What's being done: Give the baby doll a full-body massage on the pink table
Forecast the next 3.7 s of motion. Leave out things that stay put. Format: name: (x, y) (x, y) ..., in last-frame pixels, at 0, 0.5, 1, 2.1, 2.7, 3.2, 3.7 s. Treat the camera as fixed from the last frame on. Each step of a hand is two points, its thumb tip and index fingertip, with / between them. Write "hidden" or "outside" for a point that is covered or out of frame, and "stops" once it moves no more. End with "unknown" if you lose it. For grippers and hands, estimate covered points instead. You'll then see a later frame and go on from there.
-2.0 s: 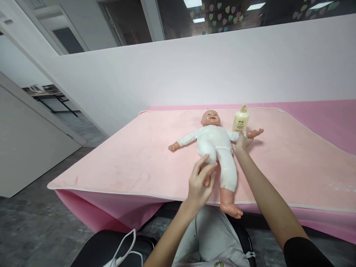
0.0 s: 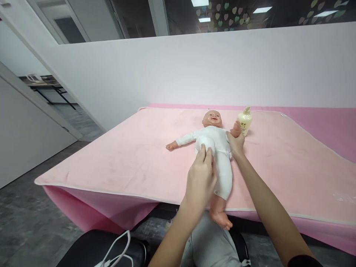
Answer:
left hand: (211, 165)/(214, 150) (206, 151)/(208, 140) (207, 188)/(210, 169) (207, 152)/(209, 140) (198, 175)/(196, 179) (195, 137)/(198, 139) unknown

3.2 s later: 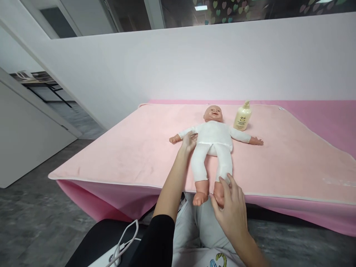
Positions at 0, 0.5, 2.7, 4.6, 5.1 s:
right hand: (215, 195)/(218, 179) (226, 199)/(236, 176) (242, 184)/(245, 173) (246, 188)/(247, 181) (232, 150)/(232, 145)

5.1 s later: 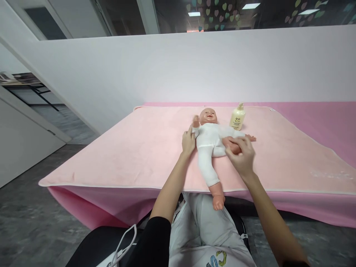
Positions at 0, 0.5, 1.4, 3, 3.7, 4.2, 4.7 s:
left hand: (193, 133)/(194, 126) (194, 132)/(193, 124) (171, 138)/(160, 136) (192, 136)/(193, 140) (171, 128)/(173, 127) (171, 132)/(166, 130) (171, 132)/(166, 131)
right hand: (229, 148)/(229, 144) (221, 139)/(220, 137) (265, 177)/(267, 171) (242, 131)/(241, 130) (251, 128)/(251, 132) (256, 130)/(253, 133) (251, 128)/(250, 132)

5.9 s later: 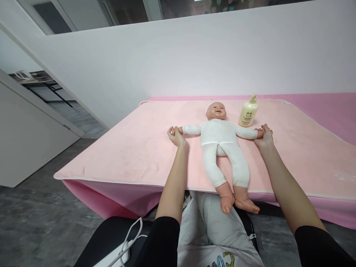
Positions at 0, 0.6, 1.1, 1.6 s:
right hand: (267, 123)/(263, 127) (268, 127)/(264, 128) (268, 129)/(265, 131) (244, 129)/(242, 126)

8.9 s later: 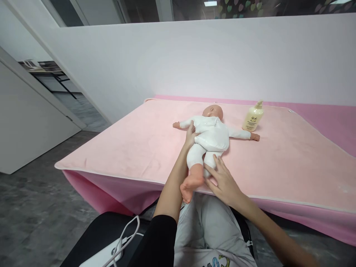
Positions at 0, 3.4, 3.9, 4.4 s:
left hand: (202, 132)/(193, 121) (198, 134)/(202, 133) stops
right hand: (207, 177)/(203, 164) (204, 194)/(209, 215) (206, 172)/(210, 188) (210, 233)/(222, 244)

